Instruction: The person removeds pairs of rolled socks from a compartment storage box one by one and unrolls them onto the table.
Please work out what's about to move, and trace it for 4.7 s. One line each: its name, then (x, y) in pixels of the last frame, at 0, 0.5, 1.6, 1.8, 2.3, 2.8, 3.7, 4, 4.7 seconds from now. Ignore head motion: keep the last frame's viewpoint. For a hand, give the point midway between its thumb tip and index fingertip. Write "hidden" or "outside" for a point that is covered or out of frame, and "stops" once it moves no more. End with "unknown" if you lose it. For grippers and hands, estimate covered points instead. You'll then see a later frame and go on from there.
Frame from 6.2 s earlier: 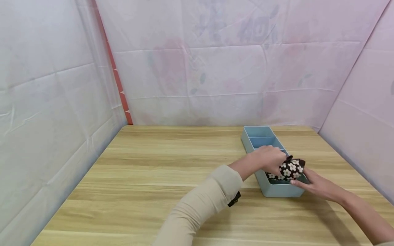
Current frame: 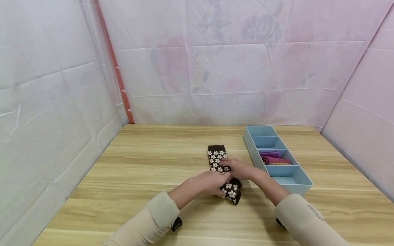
brown sock with white flowers: (222, 169) (218, 164) (209, 162) (208, 162) (208, 166) (208, 168) (207, 171) stops
brown sock with white flowers: (230, 189) (223, 181) (210, 179) hidden hidden hidden hidden hidden hidden
left hand: (231, 191) (224, 183) (208, 185) (207, 187) (204, 193) (201, 199) (201, 204) (204, 190) (200, 194)
right hand: (227, 170) (222, 163) (214, 158) stops

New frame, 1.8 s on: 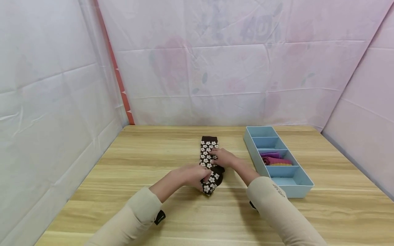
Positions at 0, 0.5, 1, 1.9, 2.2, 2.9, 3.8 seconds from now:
brown sock with white flowers: (209, 163) (208, 167) (208, 169) (207, 172) (207, 172) (207, 173) hidden
left hand: (207, 188) (204, 194) (201, 200) (202, 206) (204, 191) (200, 195) unknown

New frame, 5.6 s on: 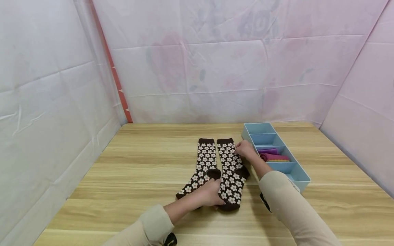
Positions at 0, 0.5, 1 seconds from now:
left hand: (228, 194) (237, 200) unknown

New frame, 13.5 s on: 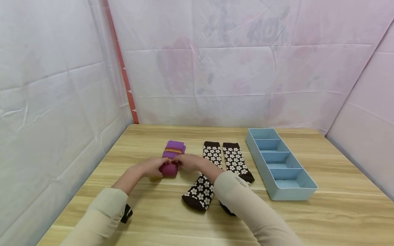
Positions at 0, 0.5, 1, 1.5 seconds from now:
purple and magenta striped sock pair: (171, 160) (168, 159) (167, 165) (165, 168)
left hand: (169, 172) (167, 170) (166, 182) (166, 192)

